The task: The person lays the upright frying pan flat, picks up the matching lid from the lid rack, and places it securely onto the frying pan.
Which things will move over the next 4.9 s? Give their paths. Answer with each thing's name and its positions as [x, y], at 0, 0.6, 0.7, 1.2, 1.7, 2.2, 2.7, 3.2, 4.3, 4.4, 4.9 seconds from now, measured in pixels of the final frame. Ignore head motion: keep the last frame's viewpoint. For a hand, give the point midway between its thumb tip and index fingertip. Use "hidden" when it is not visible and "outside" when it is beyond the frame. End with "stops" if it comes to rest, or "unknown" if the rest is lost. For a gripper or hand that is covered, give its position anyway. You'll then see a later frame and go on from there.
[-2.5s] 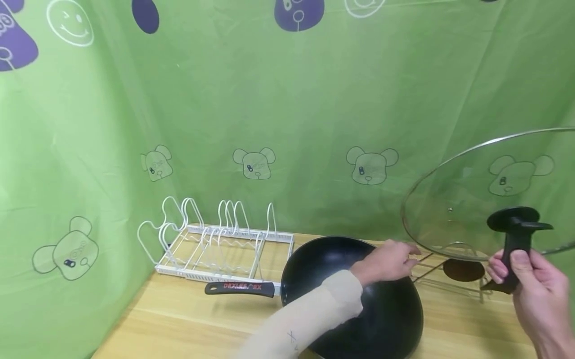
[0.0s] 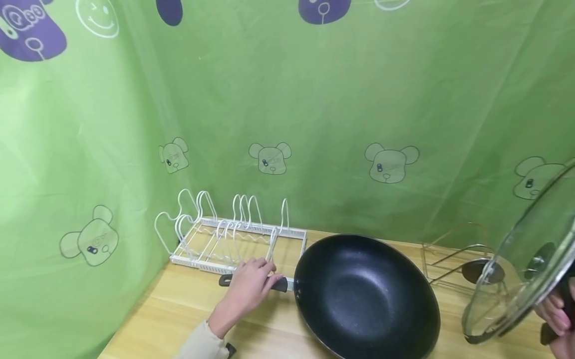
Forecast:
glass pan lid with black handle: [535, 254] [533, 257] [531, 257] [506, 261] [460, 263] [428, 267] [417, 270] [411, 275] [375, 289] [373, 291] [369, 296]
right hand: [570, 290] [574, 296] [574, 296] [561, 293] [520, 276] [476, 255] [456, 248] [442, 254] [405, 265] [401, 266] [394, 273]

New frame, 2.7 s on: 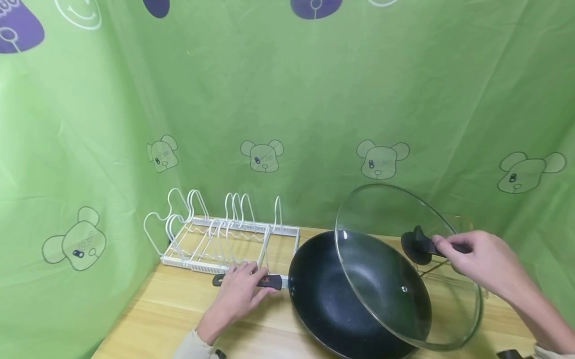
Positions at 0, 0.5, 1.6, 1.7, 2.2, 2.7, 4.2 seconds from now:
glass pan lid with black handle: [409, 264] [404, 270] [369, 285] [367, 286] [363, 291] stops
right hand: [446, 242] [433, 248] [398, 260] [394, 261] [387, 268] stops

